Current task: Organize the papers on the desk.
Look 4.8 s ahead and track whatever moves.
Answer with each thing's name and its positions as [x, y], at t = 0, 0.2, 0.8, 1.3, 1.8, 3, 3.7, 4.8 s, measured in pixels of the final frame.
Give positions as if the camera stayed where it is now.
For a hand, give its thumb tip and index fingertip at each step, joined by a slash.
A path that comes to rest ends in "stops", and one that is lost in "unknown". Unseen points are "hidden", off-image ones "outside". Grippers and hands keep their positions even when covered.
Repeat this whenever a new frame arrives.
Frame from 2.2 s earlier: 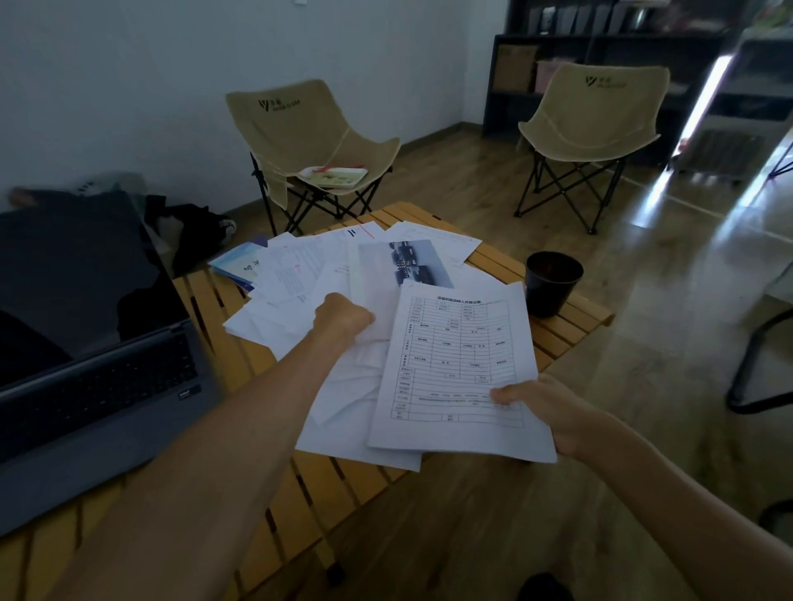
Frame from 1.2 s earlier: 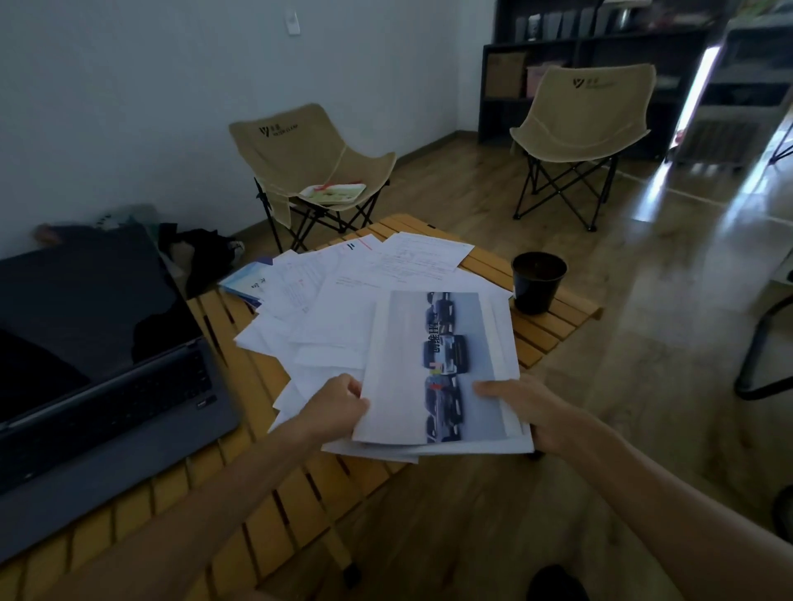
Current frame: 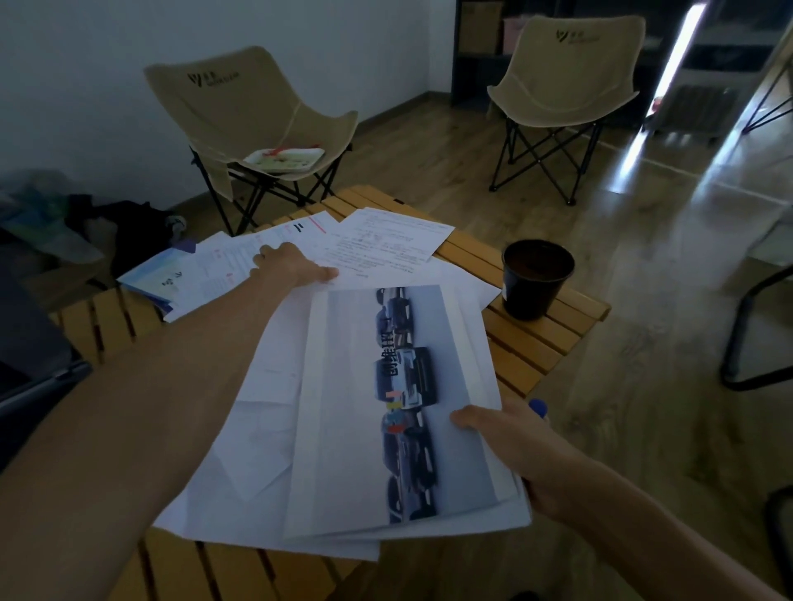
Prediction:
stack of white papers: [409, 411] [409, 414] [408, 418] [400, 434] [361, 378] outside outside outside
handwritten notes sheet: [382, 248] [381, 248] [323, 146] [377, 410] [354, 347] outside outside outside
blank white sheet: [218, 430] [218, 430] [218, 430] [218, 430] [218, 430] [218, 430] [270, 365] [190, 442]
left hand: [340, 272]/[284, 250] [338, 266]/[286, 260] [252, 199]/[250, 202] [335, 428]/[289, 417] [300, 370]/[305, 356] outside outside [158, 520]/[79, 453]
right hand: [450, 417]/[460, 417] [450, 420]/[461, 417] [445, 419]/[461, 409] [445, 390]/[447, 402] [452, 410]/[441, 374] [170, 479]/[179, 431] [271, 404]/[284, 425] [306, 425]/[291, 437]

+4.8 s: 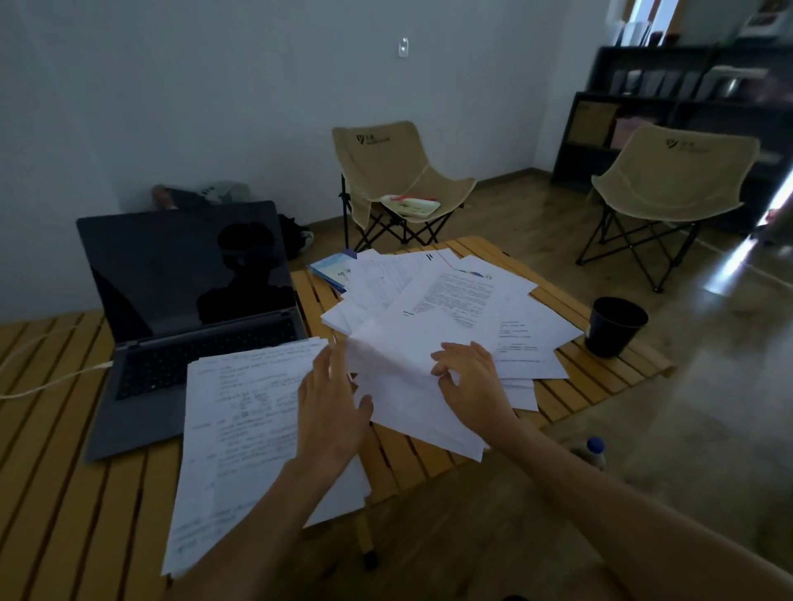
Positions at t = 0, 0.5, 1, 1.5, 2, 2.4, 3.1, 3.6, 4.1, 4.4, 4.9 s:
blank white sheet: [409, 347] [295, 406] [269, 417] [272, 455] hidden hidden hidden hidden hidden hidden hidden
printed text sheet: [452, 301] [452, 301] [445, 305] [326, 356] [283, 428] [286, 432] hidden hidden hidden hidden hidden
sheet with pencil sketches: hidden hidden hidden [435, 328] [435, 329] [421, 315] [280, 431] [276, 431] [216, 443] hidden hidden
sheet with short printed lines: [520, 335] [520, 335] [520, 335] [520, 335] [520, 335] [520, 335] [520, 335] [491, 337] [323, 401] [302, 426] [298, 420]
printed text sheet: hidden hidden hidden hidden hidden hidden [410, 311] [410, 311] [410, 311] [410, 311] [456, 314]
left hand: [367, 392]/[343, 342] [257, 510]/[288, 472] [295, 503]/[304, 434] [219, 356]/[277, 391] [226, 427]/[201, 396] [265, 428]/[255, 422] [306, 415]/[301, 389] [340, 458]/[336, 407] [286, 394]/[290, 401] [239, 426]/[222, 414] [320, 421]/[319, 383]
right hand: [448, 371]/[438, 375] [420, 399]/[398, 364] [432, 344]/[446, 338] [373, 459]/[353, 418] [429, 366]/[439, 345] [431, 357]/[421, 345] [312, 455]/[325, 450] [459, 355]/[463, 355] [293, 484]/[292, 448] [395, 373]/[392, 379] [483, 350]/[478, 352]

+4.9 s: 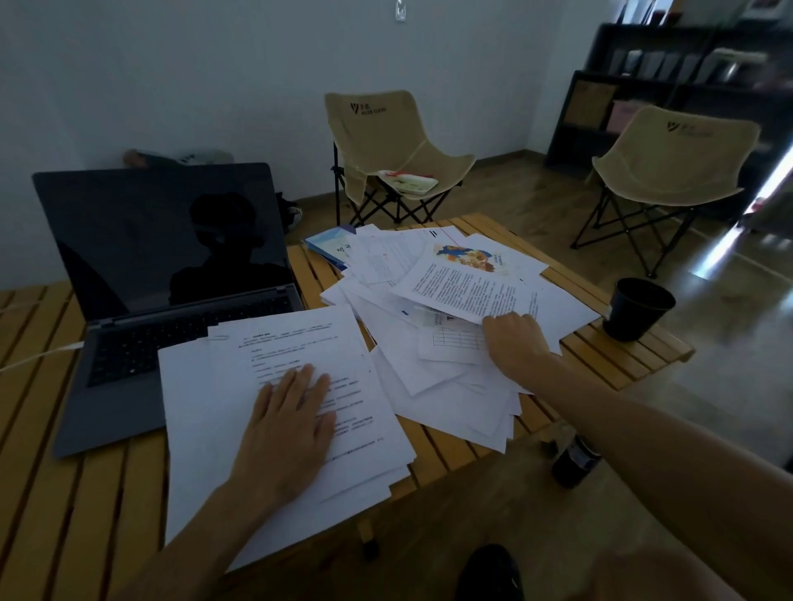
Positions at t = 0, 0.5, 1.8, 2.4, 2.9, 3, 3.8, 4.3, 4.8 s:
sheet with short printed lines: [304, 409] [288, 423] hidden hidden hidden hidden hidden hidden hidden
printed text sheet: [471, 294] [392, 374] [306, 375] [297, 431] [301, 418] [301, 418] [301, 418] hidden hidden
colorful illustrated flyer: [468, 259] [468, 259] [468, 259] [468, 259] [468, 284] [468, 284] [320, 345] [299, 422] [320, 392]
left hand: [329, 411]/[324, 367] [329, 410]/[316, 355] [232, 346]/[219, 332] [310, 395]/[305, 357] [333, 403]/[327, 364] [334, 402]/[327, 364] [232, 305]/[285, 335] [329, 389]/[313, 354] [355, 406]/[338, 384]
right hand: [500, 333]/[493, 334] [384, 421]/[383, 419] [361, 359]/[377, 369] [377, 374]/[370, 368] [465, 316]/[464, 293] [450, 325]/[452, 309] [337, 424]/[328, 414] [469, 309]/[463, 307] [358, 286]/[376, 265]

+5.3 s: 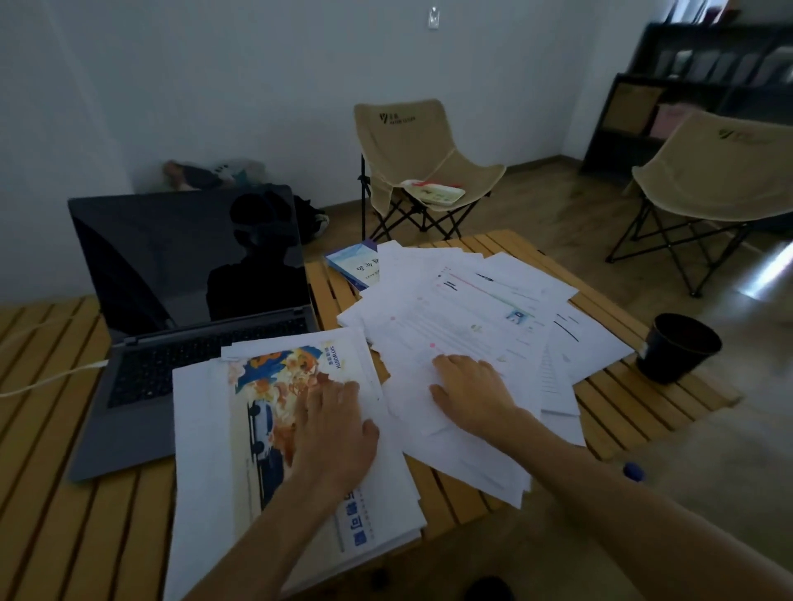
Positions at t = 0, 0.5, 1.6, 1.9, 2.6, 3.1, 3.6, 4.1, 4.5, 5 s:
resume with red-green stripe: [477, 341] [488, 348] [312, 432] [252, 450] [291, 420] stops
resume with light blue headings: hidden hidden [494, 379] [488, 378] [490, 378] [503, 377] [550, 381] [546, 393] hidden hidden
resume with gray headings: hidden hidden hidden hidden hidden hidden [446, 365] [453, 284] [533, 390] [556, 376]
resume with blue borders: hidden hidden [526, 291] [526, 291] [526, 291] [526, 291] [526, 291] [526, 291] [497, 304] [479, 289]
left hand: [374, 411]/[359, 380] [458, 405]/[465, 366] [330, 575]/[372, 499] [294, 571]/[311, 537] [450, 370]/[439, 367] [443, 387]/[430, 380] [453, 376]/[435, 364] [388, 304]/[391, 316] [462, 336]/[446, 346] [412, 299]/[408, 304]
right hand: [433, 380]/[439, 369] [516, 357]/[520, 361] [474, 408]/[466, 402] [535, 412]/[561, 403] [528, 421]/[559, 415] [569, 411]/[569, 413] [611, 431]/[600, 417] [600, 449]/[587, 421] [577, 412]/[572, 409] [593, 416]/[587, 400]

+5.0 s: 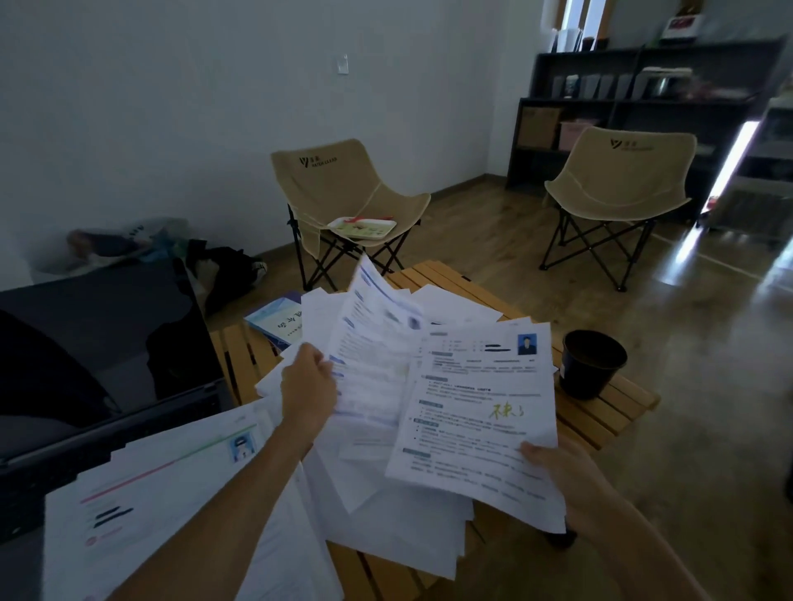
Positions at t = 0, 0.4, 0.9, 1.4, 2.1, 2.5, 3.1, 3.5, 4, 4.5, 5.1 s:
resume with blue borders: [378, 347] [399, 328] [467, 424] [468, 432] [467, 445] hidden hidden hidden hidden hidden hidden
faintly printed resume: hidden hidden [369, 356] [362, 314] [390, 330] [459, 443] [463, 441] [463, 442] hidden hidden hidden
resume with black headings: hidden hidden hidden [416, 331] [397, 348] [388, 357] [354, 349] [396, 366] [465, 444] [467, 444] hidden
lightly printed text pages: hidden hidden hidden hidden hidden hidden hidden [359, 337] [390, 355] [363, 355] [450, 410]
left hand: [325, 358]/[322, 365] [329, 359]/[330, 366] [393, 395]/[376, 383] [314, 324]/[307, 317] [347, 368]/[340, 354] [368, 376]/[345, 374] [287, 332]/[283, 329] [346, 423]/[351, 419] [357, 385]/[319, 372] [306, 334]/[303, 341] [372, 437]/[377, 443]
right hand: [520, 453]/[514, 435] [515, 442]/[511, 406] [511, 450]/[502, 436] [513, 454]/[501, 441] [516, 429]/[507, 433] [508, 448]/[501, 441] [516, 450]/[508, 443] [530, 398]/[507, 416] [508, 448]/[502, 439] [511, 448]/[505, 438] [494, 414]/[489, 426]

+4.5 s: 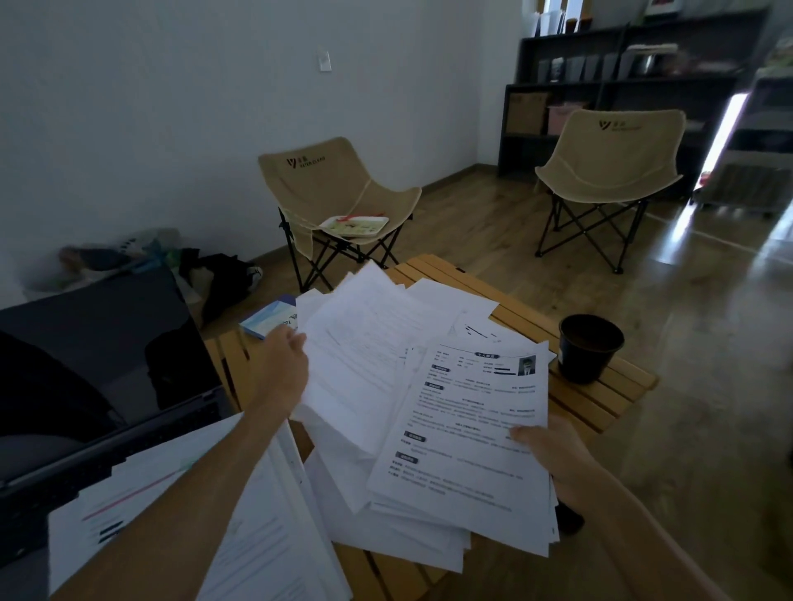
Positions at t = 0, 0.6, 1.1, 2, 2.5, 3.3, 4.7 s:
lightly printed text pages: [359, 353] [449, 403] [454, 413] [461, 400] hidden hidden hidden
text page with bold headings: hidden [340, 378] [352, 384] [375, 361] [403, 317] [435, 314] [492, 429]
left hand: [300, 336]/[298, 343] [373, 435]/[378, 441] [376, 339]/[369, 306] [343, 274]/[342, 298] [325, 204]/[327, 219] [385, 306]/[370, 282] [410, 418]/[383, 364]
right hand: [513, 437]/[506, 428] [494, 405]/[489, 416] [494, 442]/[489, 427] [497, 441]/[490, 427] [494, 429]/[489, 426] [477, 356]/[473, 323] [525, 451]/[530, 443]

